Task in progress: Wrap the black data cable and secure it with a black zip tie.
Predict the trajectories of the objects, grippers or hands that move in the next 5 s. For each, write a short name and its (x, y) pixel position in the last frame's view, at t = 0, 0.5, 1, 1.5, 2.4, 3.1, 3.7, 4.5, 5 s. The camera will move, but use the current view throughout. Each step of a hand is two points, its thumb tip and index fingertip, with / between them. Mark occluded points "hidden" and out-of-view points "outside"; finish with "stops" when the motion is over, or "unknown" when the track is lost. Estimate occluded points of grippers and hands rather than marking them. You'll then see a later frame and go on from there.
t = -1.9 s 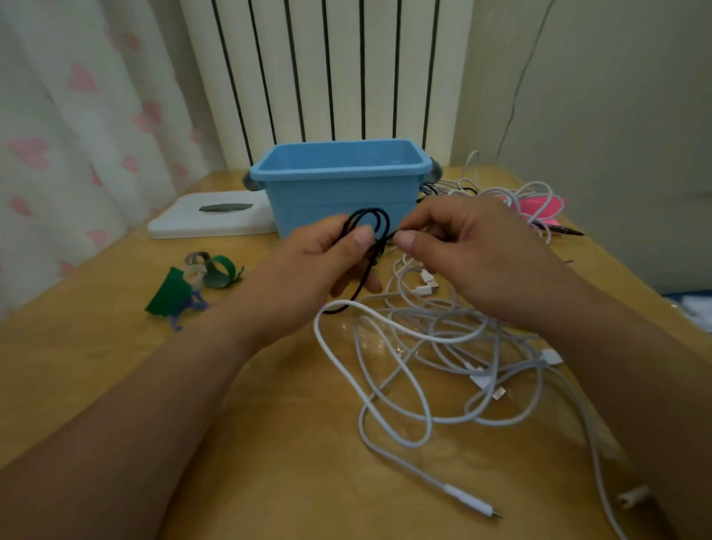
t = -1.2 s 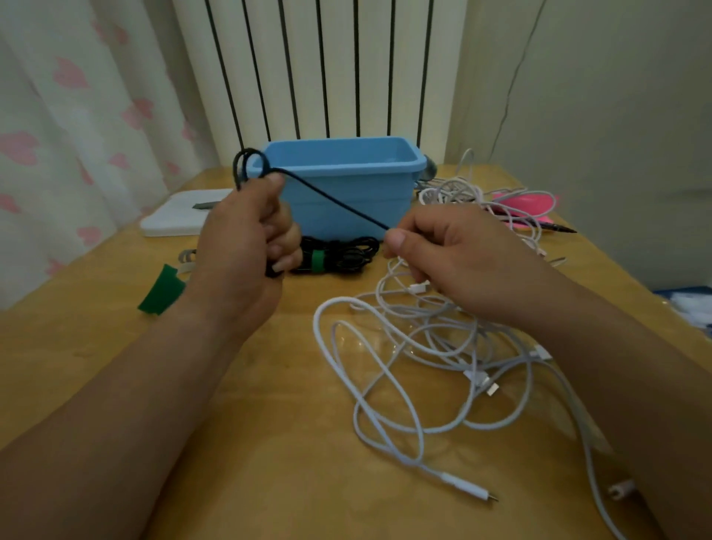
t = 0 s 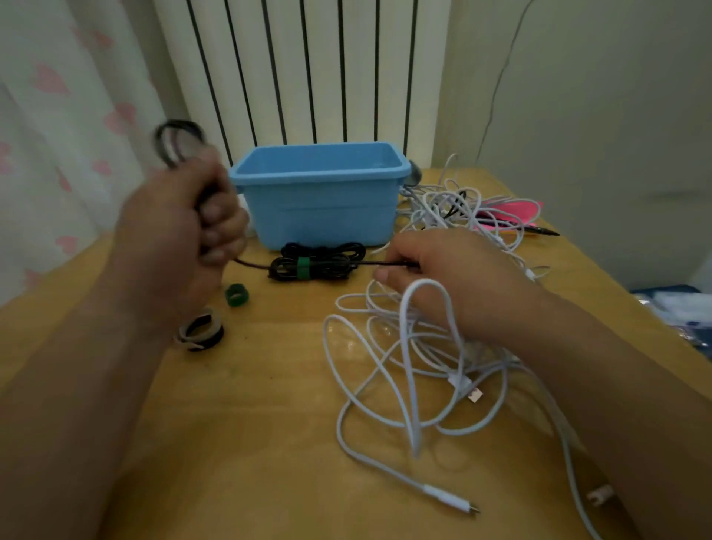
black data cable: (195, 178) (337, 237) (340, 253) (350, 257) (332, 245) (250, 206) (349, 250) (182, 198) (299, 233)
left hand: (217, 159)/(219, 187) (351, 247)/(363, 244) (352, 262)/(356, 263) (366, 271)/(371, 272) (362, 215)/(386, 231) (257, 177)/(274, 211) (359, 264)/(365, 273) (202, 164)/(202, 199) (339, 225)/(331, 250)
right hand: (375, 269)/(385, 275) (380, 254)/(373, 266) (376, 249)/(381, 267) (376, 255)/(380, 274) (347, 267)/(340, 280) (344, 294)/(361, 304) (370, 248)/(368, 256) (382, 245)/(384, 268) (377, 226)/(370, 238)

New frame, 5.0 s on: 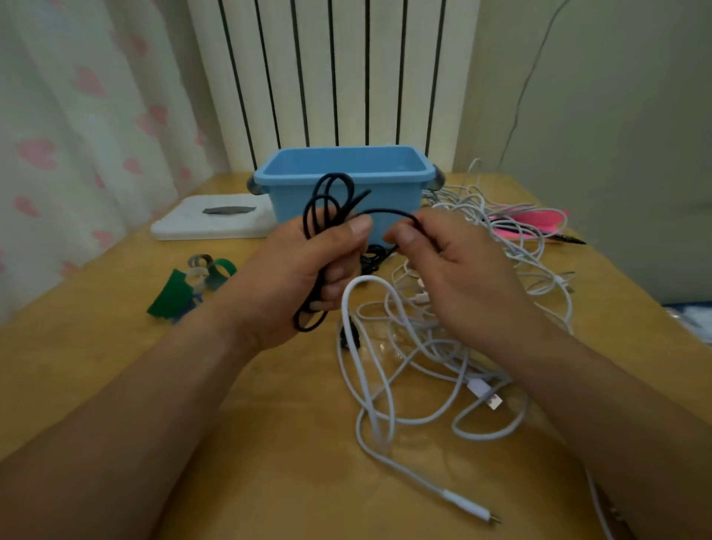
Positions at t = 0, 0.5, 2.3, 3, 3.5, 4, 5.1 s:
black data cable: (326, 234) (326, 223) (321, 220) (383, 243) (296, 167) (200, 151) (190, 161)
black cable tie strap: (225, 323) (225, 323) (225, 323) (225, 323) (225, 323) (225, 323) (253, 317)
left hand: (366, 228)/(357, 251) (343, 192)/(366, 207) (346, 205)/(353, 227) unknown
right hand: (403, 229)/(394, 241) (357, 270)/(360, 272) (382, 225)/(382, 223) (367, 221)/(384, 237) (367, 204)/(369, 232) (250, 326)/(242, 316) (268, 300)/(224, 301)

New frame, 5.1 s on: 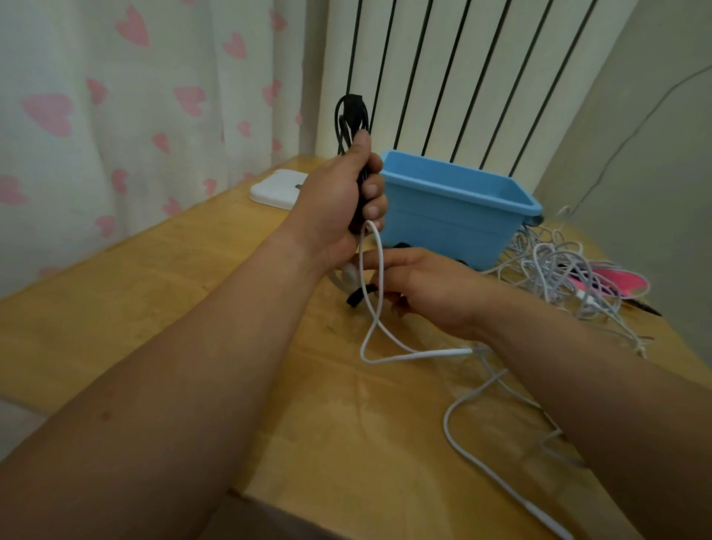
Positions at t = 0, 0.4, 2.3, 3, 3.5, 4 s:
black data cable: (354, 145) (393, 157) (468, 230) (474, 210) (477, 204) (470, 216)
black cable tie strap: (360, 295) (429, 265) (464, 238) (452, 231) (454, 223) (456, 221)
left hand: (366, 137)/(378, 169) (396, 164)/(397, 202) (463, 239)/(468, 261) (436, 196)/(449, 200) (441, 191)/(450, 183) (448, 198)/(470, 199)
right hand: (376, 283)/(340, 274) (433, 260)/(408, 246) (477, 237)/(474, 250) (470, 230)/(458, 238) (468, 230)/(454, 230) (462, 238)/(446, 227)

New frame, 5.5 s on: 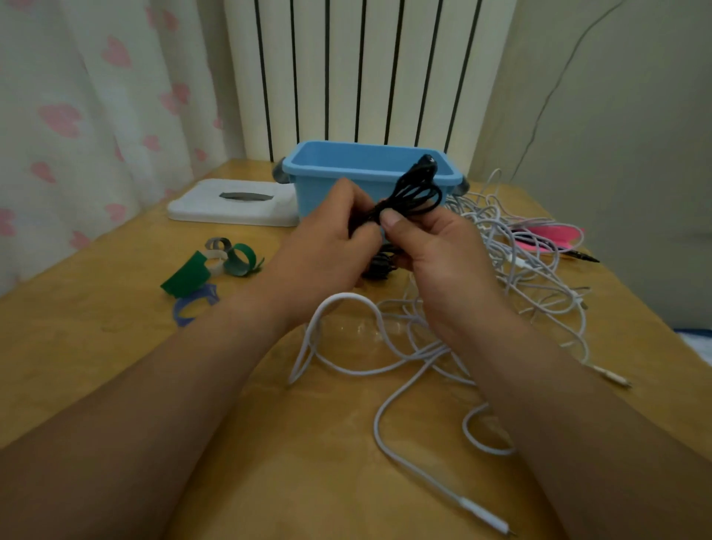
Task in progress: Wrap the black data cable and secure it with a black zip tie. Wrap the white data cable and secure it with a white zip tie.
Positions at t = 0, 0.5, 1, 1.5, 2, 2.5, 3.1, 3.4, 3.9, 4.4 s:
black data cable: (398, 203) (393, 195) (402, 198) (414, 199) (404, 190) (339, 263) (360, 284) stops
black cable tie strap: (380, 213) (380, 204) (386, 206) (391, 214) (403, 188) hidden hidden hidden hidden hidden
white data cable: hidden hidden hidden hidden hidden hidden (591, 459) (591, 459) (590, 480) (693, 207)
left hand: (377, 221)/(373, 222) (366, 208)/(368, 232) (377, 211)/(375, 238) (377, 203)/(387, 231) (338, 173)/(347, 192) (258, 156)/(274, 169) (306, 178)/(308, 195) (363, 132)/(369, 150) (599, 335)/(584, 351) (538, 340)/(537, 332)
right hand: (387, 221)/(379, 207) (385, 218)/(376, 210) (389, 211)/(383, 221) (393, 205)/(390, 220) (400, 205)/(399, 197) (359, 245)/(353, 235) (421, 219)/(416, 221) (567, 294)/(568, 307) outside outside

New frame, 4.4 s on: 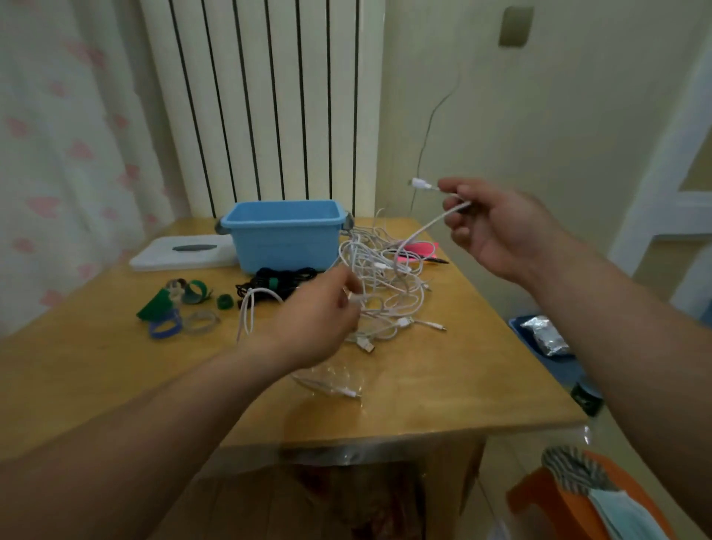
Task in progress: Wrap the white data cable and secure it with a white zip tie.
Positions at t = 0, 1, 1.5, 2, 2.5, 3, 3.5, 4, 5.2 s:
white data cable: (428, 225) (320, 241) (304, 227) (274, 270) (282, 276) (269, 266) (299, 258) (302, 253) (221, 249)
left hand: (362, 298)/(363, 295) (297, 231)/(297, 250) (261, 232)/(274, 236) (251, 224)/(278, 243) (272, 241)/(272, 269) (239, 224)/(254, 240) (254, 227)/(271, 252) (295, 254)/(295, 279) (233, 224)/(236, 233)
right hand: (457, 196)/(440, 189) (316, 251)/(317, 246) (301, 247)/(298, 267) (289, 281)/(309, 298) (269, 277)/(280, 279) (278, 279)/(293, 284) (326, 245)/(321, 230) (316, 246)/(312, 232) (300, 294)/(309, 296)

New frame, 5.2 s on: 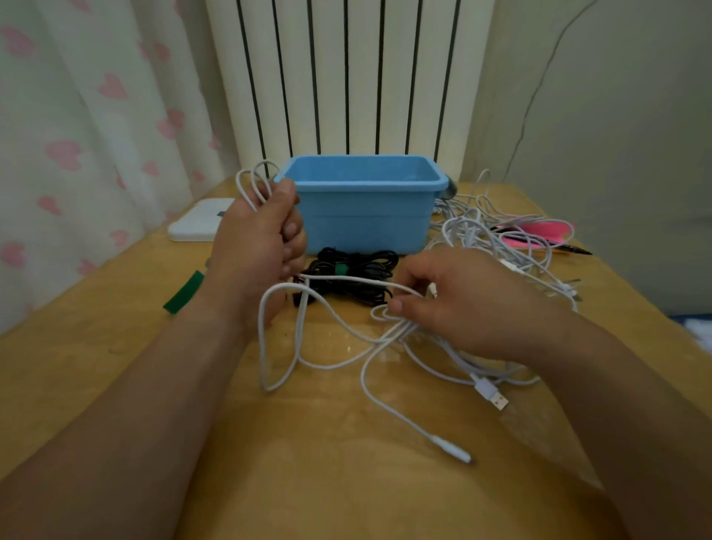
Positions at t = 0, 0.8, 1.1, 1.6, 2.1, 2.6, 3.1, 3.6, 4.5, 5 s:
white data cable: (273, 223) (336, 227) (282, 212) (334, 234) (332, 236) (312, 223) (358, 243) (383, 254) (345, 207) (381, 221)
left hand: (292, 186)/(296, 199) (359, 217)/(351, 253) (289, 176)/(290, 218) (343, 189)/(350, 233) (341, 206)/(353, 208) (335, 194)/(324, 237) (380, 242)/(378, 263) (410, 293)/(401, 297) (361, 197)/(358, 209) (423, 216)/(416, 233)
right hand: (387, 301)/(401, 304) (376, 290)/(407, 309) (379, 351)/(386, 322) (379, 309)/(368, 281) (373, 296)/(377, 286) (359, 305)/(368, 299) (397, 275)/(402, 291) (395, 253)/(413, 248) (403, 265)/(401, 270) (414, 241)/(407, 263)

